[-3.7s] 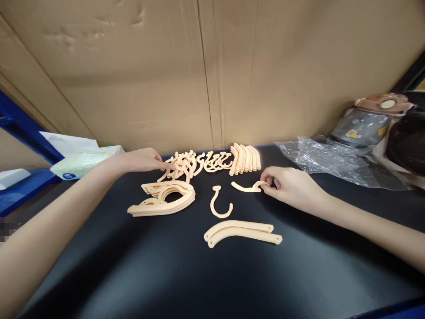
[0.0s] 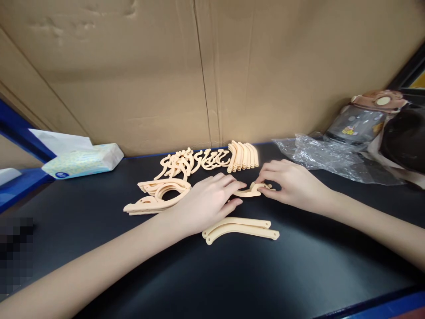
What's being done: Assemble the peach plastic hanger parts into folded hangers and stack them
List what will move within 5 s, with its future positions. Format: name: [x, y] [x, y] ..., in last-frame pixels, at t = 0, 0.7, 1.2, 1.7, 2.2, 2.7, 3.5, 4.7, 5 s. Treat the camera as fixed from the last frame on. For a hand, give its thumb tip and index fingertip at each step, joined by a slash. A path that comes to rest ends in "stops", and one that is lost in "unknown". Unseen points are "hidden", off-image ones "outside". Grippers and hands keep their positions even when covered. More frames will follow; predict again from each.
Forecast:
small peach plastic hanger clip: [253, 187] [253, 188] [253, 188] [239, 196] stops
small peach plastic hanger clip: [252, 192] [253, 193] [253, 193] [243, 196] stops
peach plastic hanger hook: [210, 205] [210, 205] [210, 205] [210, 205] [211, 203] [216, 211] [219, 211] [225, 212] [235, 225]
left hand: [240, 199]/[244, 191] [247, 211]/[249, 199] [247, 211]/[250, 198] [240, 193]/[245, 179] [209, 209]/[195, 225] [213, 212]/[223, 204] [211, 216]/[223, 210] [217, 221]/[224, 218] [226, 237]/[232, 234]
right hand: [258, 186]/[259, 187] [259, 187]/[259, 188] [259, 185]/[259, 187] [263, 178]/[258, 177] [252, 204]/[252, 207] [250, 201]/[241, 197] [247, 205]/[234, 188] [248, 203]/[233, 189] [246, 207]/[230, 197]

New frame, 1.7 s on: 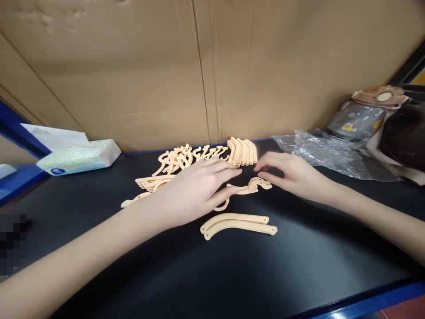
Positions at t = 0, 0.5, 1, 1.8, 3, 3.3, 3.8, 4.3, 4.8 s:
peach plastic hanger hook: [218, 208] [209, 200] [213, 208] [216, 209] [222, 209] [232, 222] [228, 202] [232, 192] [238, 193]
left hand: [238, 189]/[243, 175] [207, 205]/[193, 221] [211, 208]/[221, 200] [209, 212]/[222, 206] [215, 216]/[222, 214] [223, 233]/[230, 230] [228, 232]/[225, 219] [218, 209]/[222, 200] [217, 205]/[223, 196]
right hand: [262, 174]/[257, 174] [250, 200]/[250, 203] [248, 197]/[239, 193] [245, 201]/[232, 184] [246, 199]/[231, 185] [244, 203]/[228, 192] [249, 198]/[240, 193] [250, 215]/[239, 211] [248, 238]/[232, 210]

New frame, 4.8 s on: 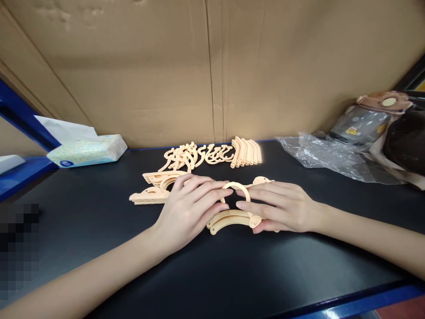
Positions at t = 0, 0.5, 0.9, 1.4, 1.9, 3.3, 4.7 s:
peach plastic hanger hook: [244, 190] [228, 218] [226, 216] [254, 186] [251, 181] [257, 176] [258, 177]
left hand: [225, 200]/[231, 192] [222, 204]/[230, 202] [222, 195]/[227, 193] [223, 199]/[227, 191] [233, 217]/[249, 210] [221, 219]/[222, 214] [221, 233]/[218, 225]
right hand: [254, 232]/[239, 205] [251, 233]/[239, 201] [251, 247]/[227, 212] [253, 184]/[249, 180] [253, 181]/[246, 176] [251, 186]/[249, 188] [254, 196]/[251, 199]

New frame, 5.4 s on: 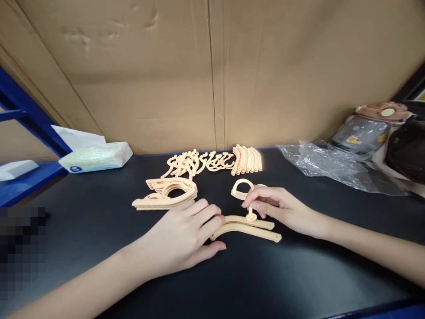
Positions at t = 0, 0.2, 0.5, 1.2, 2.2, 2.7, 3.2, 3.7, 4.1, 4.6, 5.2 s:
long curved peach hanger arm: [245, 229] [245, 229] [245, 229] [245, 229] [245, 229] [249, 239] [257, 249] [231, 243] [206, 232] [218, 221] [230, 216]
left hand: [223, 241]/[221, 228] [234, 239]/[224, 232] [240, 240]/[227, 231] [232, 245]/[220, 236] [232, 251]/[217, 241] [234, 265]/[227, 249] [229, 243]/[225, 243] [223, 207]/[225, 208] [218, 196]/[224, 209] [225, 229]/[210, 242] [233, 230]/[225, 230]
right hand: [250, 204]/[244, 211] [247, 204]/[241, 210] [245, 201]/[240, 206] [250, 206]/[244, 208] [249, 207]/[243, 207] [248, 210]/[242, 210] [247, 211]/[242, 211] [246, 211]/[242, 212] [247, 212]/[242, 212] [245, 214]/[239, 208] [249, 209]/[242, 199]

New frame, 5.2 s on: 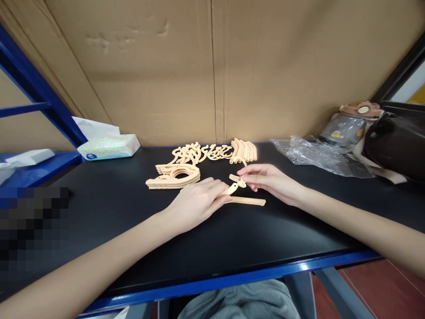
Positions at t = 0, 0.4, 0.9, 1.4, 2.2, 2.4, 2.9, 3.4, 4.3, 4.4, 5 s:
right hand: [243, 180]/[237, 176] [241, 181]/[236, 177] [242, 180]/[237, 175] [241, 182]/[235, 176] [241, 182]/[238, 181] stops

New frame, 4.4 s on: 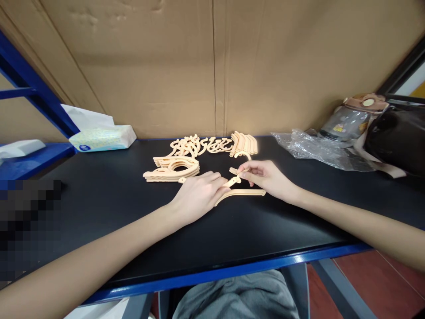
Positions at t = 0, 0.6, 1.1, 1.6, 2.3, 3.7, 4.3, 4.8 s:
peach plastic hanger hook: [250, 161] [249, 161] [247, 162] [242, 161] [226, 160] [226, 163] [226, 163] [230, 163]
long curved peach hanger arm: [228, 183] [229, 183] [228, 184] [179, 184] [205, 193] [203, 199] [200, 204] [205, 206]
left hand: [228, 187]/[223, 189] [229, 186]/[223, 189] [228, 187]/[223, 189] [234, 185]/[228, 192] [225, 179]/[221, 183] [227, 173]/[225, 196] [226, 172]/[235, 184] [232, 173]/[240, 179]
right hand: [238, 174]/[237, 177] [237, 174]/[236, 177] [236, 177]/[235, 179] [233, 180]/[230, 181] [237, 200]/[233, 191] [236, 192]/[248, 202] [240, 193]/[236, 197] [241, 193]/[249, 202]

